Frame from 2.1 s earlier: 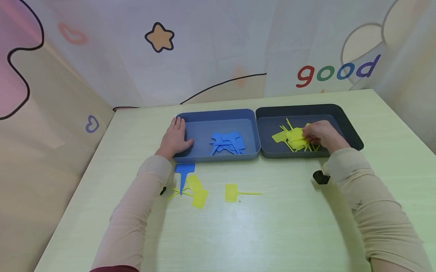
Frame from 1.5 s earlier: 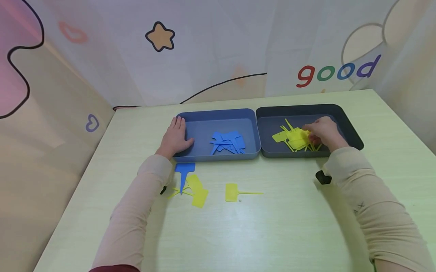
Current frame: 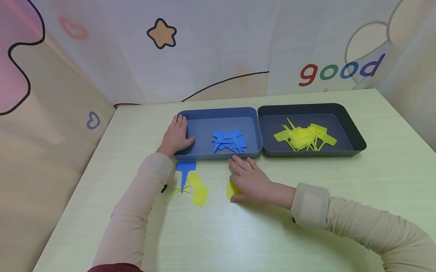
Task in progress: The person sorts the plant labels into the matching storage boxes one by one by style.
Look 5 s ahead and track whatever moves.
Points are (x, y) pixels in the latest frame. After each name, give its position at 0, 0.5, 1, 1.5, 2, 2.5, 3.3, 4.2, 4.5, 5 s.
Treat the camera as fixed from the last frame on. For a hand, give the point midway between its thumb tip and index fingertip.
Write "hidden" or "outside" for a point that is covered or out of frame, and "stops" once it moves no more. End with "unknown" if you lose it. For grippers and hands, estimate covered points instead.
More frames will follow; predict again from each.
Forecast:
yellow T-shaped plant label: (231, 190) (231, 189) (239, 188) (259, 133) (292, 124) (297, 132) hidden hidden hidden hidden
right hand: (234, 188) (234, 185) (240, 176) (264, 128) (296, 121) (301, 129) (275, 111) (201, 183) (203, 189) (207, 186)

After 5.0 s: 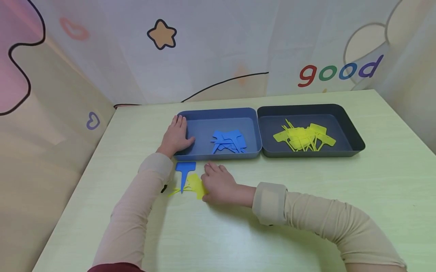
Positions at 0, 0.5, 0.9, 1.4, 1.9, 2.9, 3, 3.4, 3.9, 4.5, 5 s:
yellow T-shaped plant label: (200, 192) (209, 188) (227, 185) (253, 155) (292, 126) (307, 134) (307, 134) hidden hidden hidden hidden
blue T-shaped plant label: (185, 169) (185, 169) (185, 169) (185, 169) (185, 169) (185, 169) (185, 169) (185, 169) (185, 169) (190, 169) (195, 171)
right hand: (207, 186) (216, 180) (233, 174) (257, 146) (295, 123) (312, 126) (309, 116) (265, 113) (213, 160) (198, 186) (206, 186)

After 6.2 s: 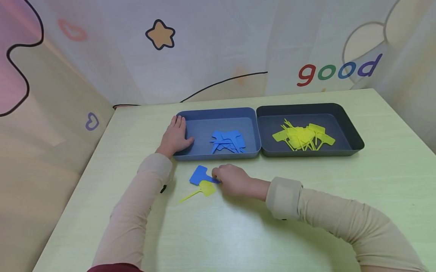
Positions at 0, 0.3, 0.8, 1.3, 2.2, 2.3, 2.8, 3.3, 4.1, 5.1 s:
blue T-shaped plant label: (202, 177) (201, 176) (199, 182) (198, 183) (201, 138) (206, 135) (220, 139) stops
right hand: (221, 178) (223, 179) (224, 179) (222, 180) (223, 146) (226, 142) (237, 143) (236, 146) (200, 170) (208, 181)

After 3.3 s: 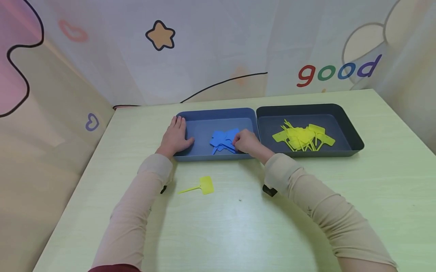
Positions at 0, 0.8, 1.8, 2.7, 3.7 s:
yellow T-shaped plant label: (206, 186) (206, 186) (204, 185) (226, 147) (279, 137)
right hand: (236, 146) (200, 170) (207, 181) (233, 142) (283, 136)

